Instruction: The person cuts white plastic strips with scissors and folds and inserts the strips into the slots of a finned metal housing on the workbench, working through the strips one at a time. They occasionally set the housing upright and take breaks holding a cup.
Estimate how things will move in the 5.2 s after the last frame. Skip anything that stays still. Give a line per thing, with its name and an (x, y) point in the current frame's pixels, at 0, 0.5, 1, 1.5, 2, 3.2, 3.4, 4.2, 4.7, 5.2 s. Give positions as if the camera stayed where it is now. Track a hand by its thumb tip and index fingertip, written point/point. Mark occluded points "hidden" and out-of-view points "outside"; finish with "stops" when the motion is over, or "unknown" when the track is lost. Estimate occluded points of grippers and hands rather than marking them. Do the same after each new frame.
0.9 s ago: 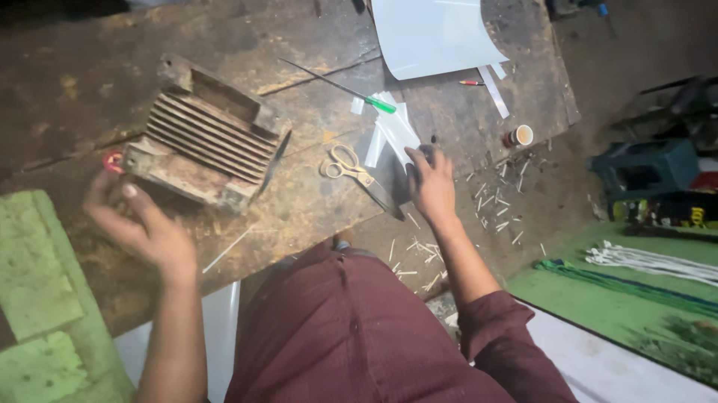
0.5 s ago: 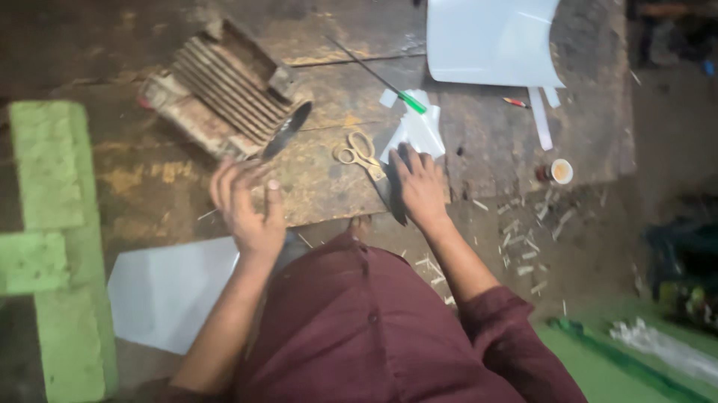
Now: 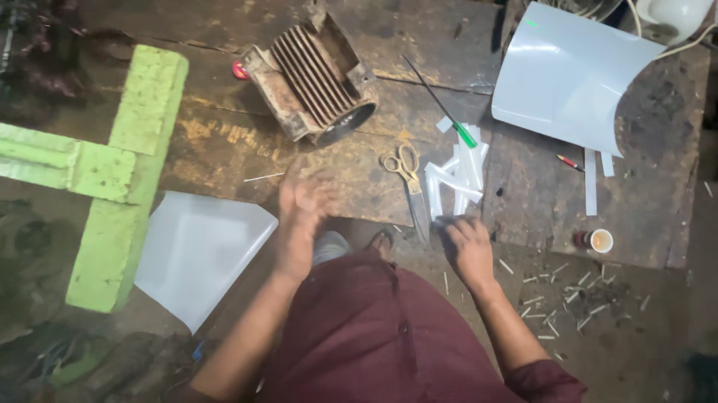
white plastic strip: (447, 219) (401, 232) (403, 217) (404, 244) (405, 245) (405, 236) (408, 244) (375, 244) (345, 250) (333, 257)
left hand: (333, 205)/(317, 173) (409, 218)/(410, 203) (395, 216)/(401, 205) (414, 218)/(412, 204) (416, 233)/(414, 205) (419, 211)/(421, 198) (418, 225)/(420, 212) (361, 225)/(362, 216) (338, 211)/(341, 204) (334, 205)/(340, 208)
right hand: (446, 237)/(444, 219) (425, 213)/(429, 204) (414, 233)/(419, 219) (434, 212)/(435, 204) (434, 215)/(435, 212) (427, 213)/(431, 208) (433, 223)/(435, 217) (511, 245)/(530, 231) (572, 226)/(617, 240) (586, 228)/(620, 237)

